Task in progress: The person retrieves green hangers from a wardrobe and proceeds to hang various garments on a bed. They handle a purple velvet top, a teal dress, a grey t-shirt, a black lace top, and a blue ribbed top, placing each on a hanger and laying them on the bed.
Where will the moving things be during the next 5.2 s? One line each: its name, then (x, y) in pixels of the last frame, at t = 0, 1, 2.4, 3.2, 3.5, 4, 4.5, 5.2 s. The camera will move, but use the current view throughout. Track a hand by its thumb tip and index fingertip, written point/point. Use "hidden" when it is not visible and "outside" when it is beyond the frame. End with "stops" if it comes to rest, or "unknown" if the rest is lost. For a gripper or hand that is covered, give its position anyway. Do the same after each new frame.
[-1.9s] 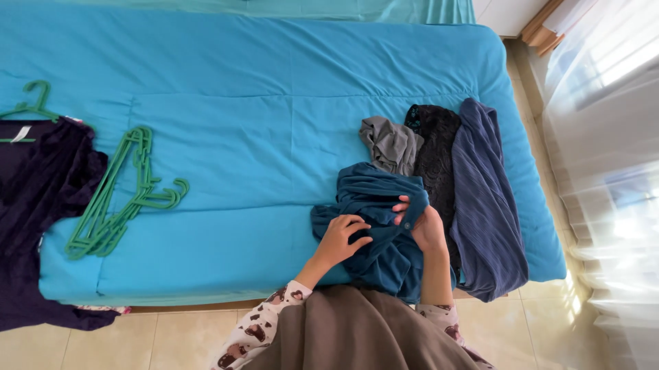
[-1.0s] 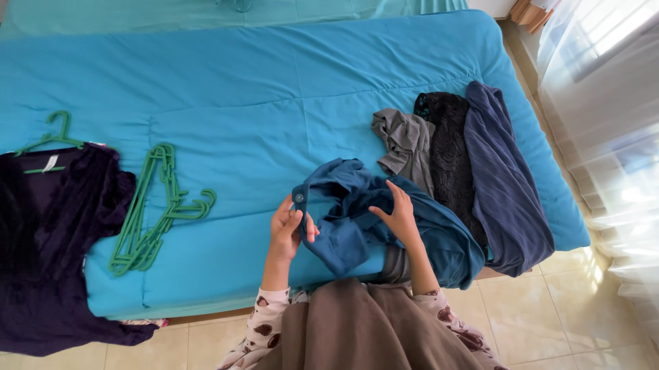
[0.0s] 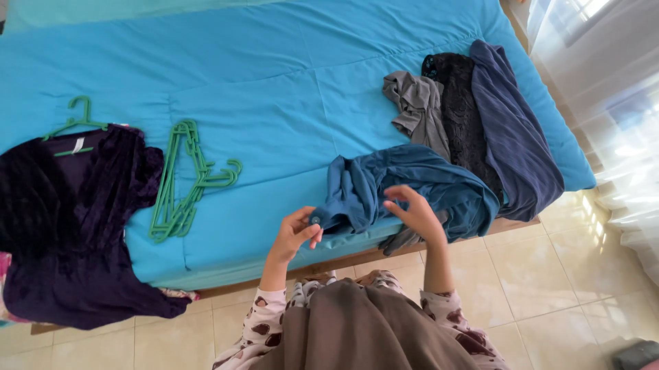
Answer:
teal dress: (402, 185) outside outside (384, 369) (359, 310) (333, 191) (341, 184) (331, 191)
left hand: (314, 224)/(320, 213) (324, 343)/(325, 336) outside (284, 319)/(269, 319) (263, 253)/(237, 252) (295, 121)/(283, 123) (319, 153)/(303, 135) (208, 209)/(202, 204)
right hand: (381, 217)/(382, 200) (490, 360)/(504, 369) (420, 344)/(428, 349) (472, 267)/(487, 267) (483, 229)/(504, 225) (396, 118)/(404, 119) (358, 148)/(367, 128) (359, 150)/(368, 133)

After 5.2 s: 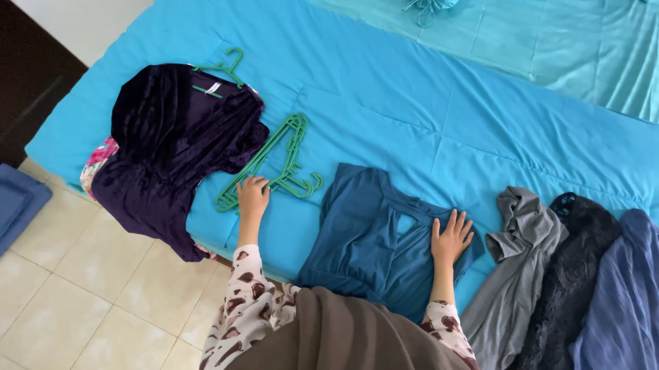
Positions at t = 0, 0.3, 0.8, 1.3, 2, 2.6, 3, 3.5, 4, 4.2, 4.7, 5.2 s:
teal dress: (379, 247) (379, 247) (379, 247) (389, 258) (404, 245) (400, 246) (404, 251) (396, 254) (392, 256) (391, 254) (399, 255) (395, 259)
green plastic hanger: hidden (279, 161) (351, 159) (455, 213) (457, 212) (442, 208) (420, 198) (416, 206) (418, 195) (418, 192) (427, 212) (425, 215)
left hand: (268, 187)/(266, 179) (280, 176)/(277, 170) (365, 191)/(363, 179) (395, 201)/(385, 200) (393, 188)/(385, 193) (395, 189)/(386, 193) (391, 192)/(387, 188) (397, 204)/(396, 188) (390, 189)/(387, 186) (386, 188)/(383, 184) (393, 203)/(390, 200) (390, 203)/(389, 201)
right hand: (435, 219)/(456, 209) (435, 221)/(456, 209) (374, 247)/(386, 222) (482, 261)/(473, 258) (518, 235)/(506, 241) (492, 228)/(481, 230) (467, 220)/(456, 219) (487, 230)/(464, 226) (431, 226)/(428, 214) (437, 229)/(449, 222) (478, 240)/(487, 230) (473, 240)/(478, 221)

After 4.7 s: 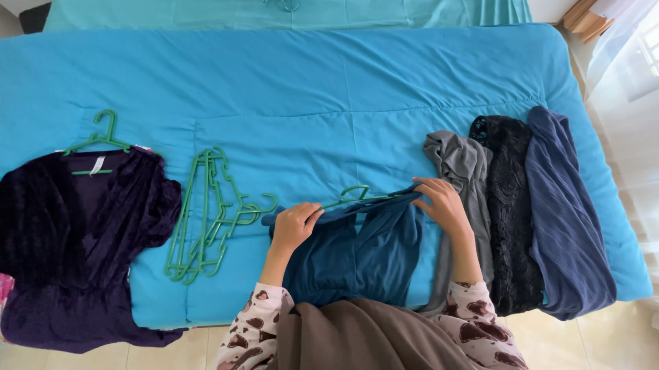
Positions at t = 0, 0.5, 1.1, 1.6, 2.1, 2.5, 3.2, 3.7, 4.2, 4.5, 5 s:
teal dress: (352, 252) (348, 262) (351, 277) (359, 286) (371, 344) outside outside outside (12, 290) (89, 245) (118, 246)
green plastic hanger: (357, 200) (354, 209) (362, 227) (393, 231) (375, 286) outside outside outside outside (77, 111) (119, 151)
left hand: (321, 210)/(318, 208) (317, 214)/(315, 212) (326, 231)/(323, 227) (308, 253)/(296, 239) (335, 316)/(325, 319) outside outside outside (6, 335)/(9, 328) (32, 284)/(33, 278) (62, 286)/(64, 284)
right hand: (413, 202)/(417, 190) (406, 208)/(402, 189) (393, 235)/(397, 209) (436, 228)/(448, 219) (427, 263)/(430, 250) (347, 356)/(335, 345) outside outside (69, 161)/(63, 147) (124, 122)/(127, 115) (150, 159)/(165, 148)

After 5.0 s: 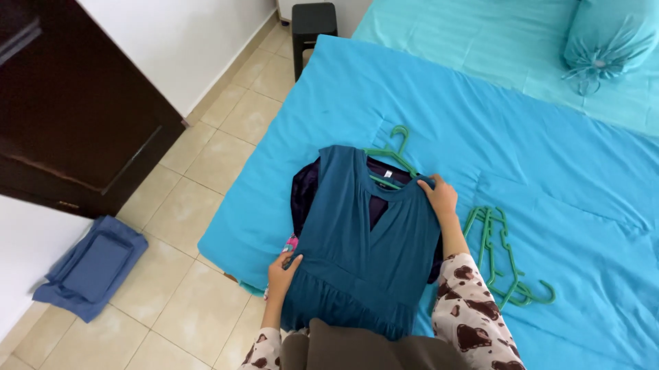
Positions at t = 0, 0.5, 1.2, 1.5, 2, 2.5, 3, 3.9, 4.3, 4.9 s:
teal dress: (362, 247) (354, 247) (336, 270) stops
left hand: (302, 256)/(297, 253) (302, 247)/(298, 243) (314, 252)/(297, 239) (392, 306)/(368, 281) outside outside outside/(638, 359) (650, 363)/(625, 345) (607, 360)/(620, 352) outside/(656, 355)
right hand: (418, 182)/(430, 178) (395, 195)/(416, 182) (381, 256)/(394, 236) (470, 337)/(493, 322) outside outside outside outside outside outside

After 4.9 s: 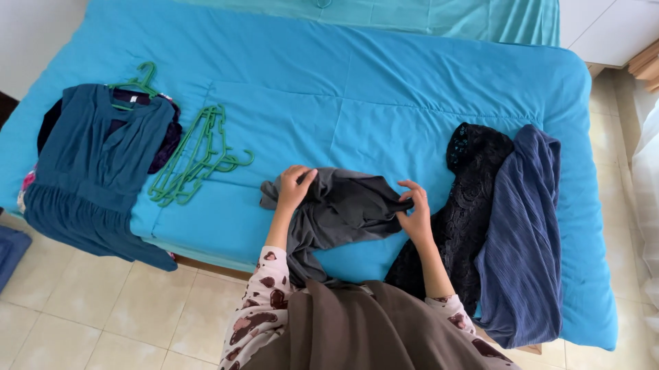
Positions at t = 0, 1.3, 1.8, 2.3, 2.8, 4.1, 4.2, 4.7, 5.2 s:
grey t-shirt: (338, 211) (336, 244) (203, 366) outside outside (107, 285) (99, 287) (70, 296) (53, 300)
green plastic hanger: hidden hidden hidden hidden hidden (199, 144) (190, 138) (102, 245) (47, 269)
left hand: (315, 171)/(311, 172) (274, 262)/(266, 261) outside outside outside (76, 289)/(81, 283) (72, 289)/(77, 284) (42, 298)/(32, 294) (37, 299)/(18, 297)
right hand: (400, 207)/(406, 199) (407, 196)/(413, 194) (279, 329)/(269, 303) (183, 344)/(152, 354) (152, 311)/(142, 308) (212, 168)/(212, 162) (207, 164)/(205, 155) (146, 217)/(121, 215) (97, 243)/(65, 243)

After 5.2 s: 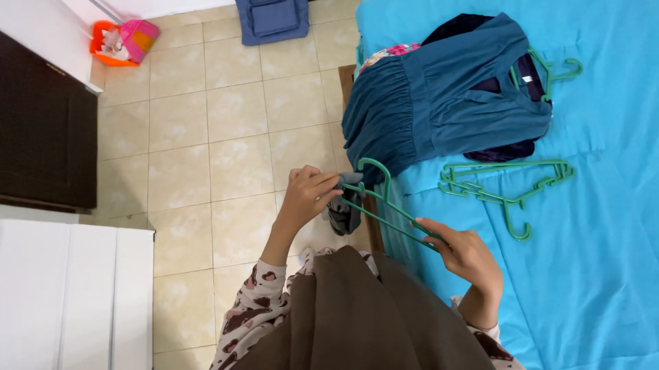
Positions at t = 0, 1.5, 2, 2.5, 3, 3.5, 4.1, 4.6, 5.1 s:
grey t-shirt: (344, 206) (330, 223) (339, 223) (329, 225) (353, 218) (348, 218) (346, 234) (337, 231) (291, 203)
green plastic hanger: (381, 206) (354, 200) (365, 203) (331, 184) (351, 194) (344, 195) (358, 210) (347, 204) (303, 179)
left hand: (341, 193)/(337, 179) (309, 207)/(293, 204) (323, 218)/(307, 213) (284, 207)/(267, 207) (302, 211)/(288, 208) (308, 214)/(296, 214) (322, 222)/(308, 221) (296, 210)/(285, 195) (253, 182)/(236, 156)
right hand: (426, 240)/(419, 218) (372, 194)/(380, 177) (376, 187)/(379, 182) (392, 189)/(396, 180) (418, 169)/(421, 171) (386, 192)/(393, 187) (389, 212)/(394, 201) (387, 210)/(390, 201) (340, 190)/(344, 178)

